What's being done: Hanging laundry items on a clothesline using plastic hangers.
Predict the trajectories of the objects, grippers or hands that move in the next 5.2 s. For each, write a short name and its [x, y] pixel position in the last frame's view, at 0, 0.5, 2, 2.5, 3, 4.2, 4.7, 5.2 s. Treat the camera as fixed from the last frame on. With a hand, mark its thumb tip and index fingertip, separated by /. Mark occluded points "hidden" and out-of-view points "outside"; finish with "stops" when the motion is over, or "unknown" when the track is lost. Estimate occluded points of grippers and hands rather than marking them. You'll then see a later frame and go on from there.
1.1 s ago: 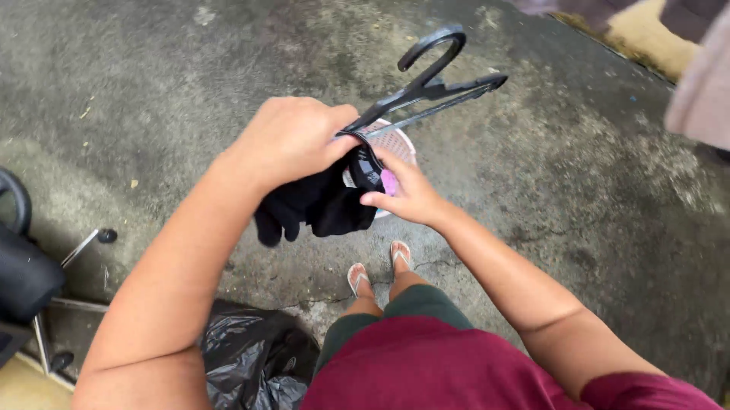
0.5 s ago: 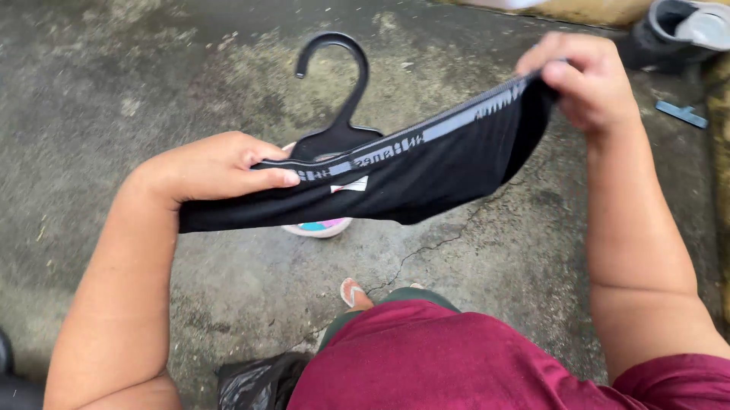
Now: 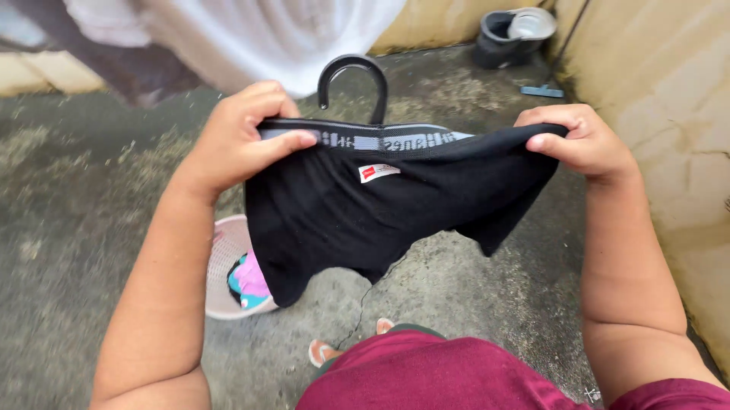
black boxer briefs: [382, 205] [703, 87] outside outside outside hidden hidden hidden
black plastic hanger: [374, 125] outside hidden hidden hidden hidden hidden hidden
black plastic hanger: hidden hidden hidden hidden [527, 192] [234, 216] [233, 201] [114, 203]
small pink garment: [253, 274] [253, 274] [253, 274] [253, 274] [253, 274] [253, 274] [210, 229] [107, 219]
left hand: [311, 142]/[300, 129] [463, 32]/outside outside outside [429, 187]/[432, 172] [248, 259]/[248, 262] [226, 240]/[224, 241] [153, 235]/[155, 226]
right hand: [526, 144]/[518, 140] outside outside unknown

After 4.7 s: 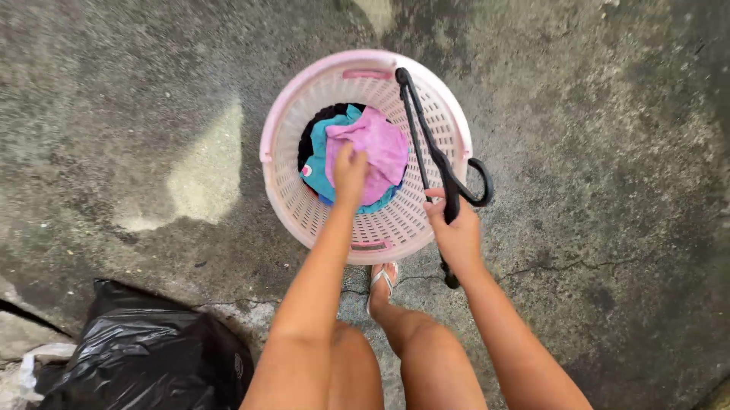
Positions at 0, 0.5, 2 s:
black plastic hanger: [439, 171] [338, 40] hidden
small pink garment: [371, 154] [343, 162] hidden
left hand: [362, 155]/[359, 147] [319, 144]/[337, 124] unknown
right hand: [426, 207]/[429, 193] [379, 116]/[371, 102] unknown

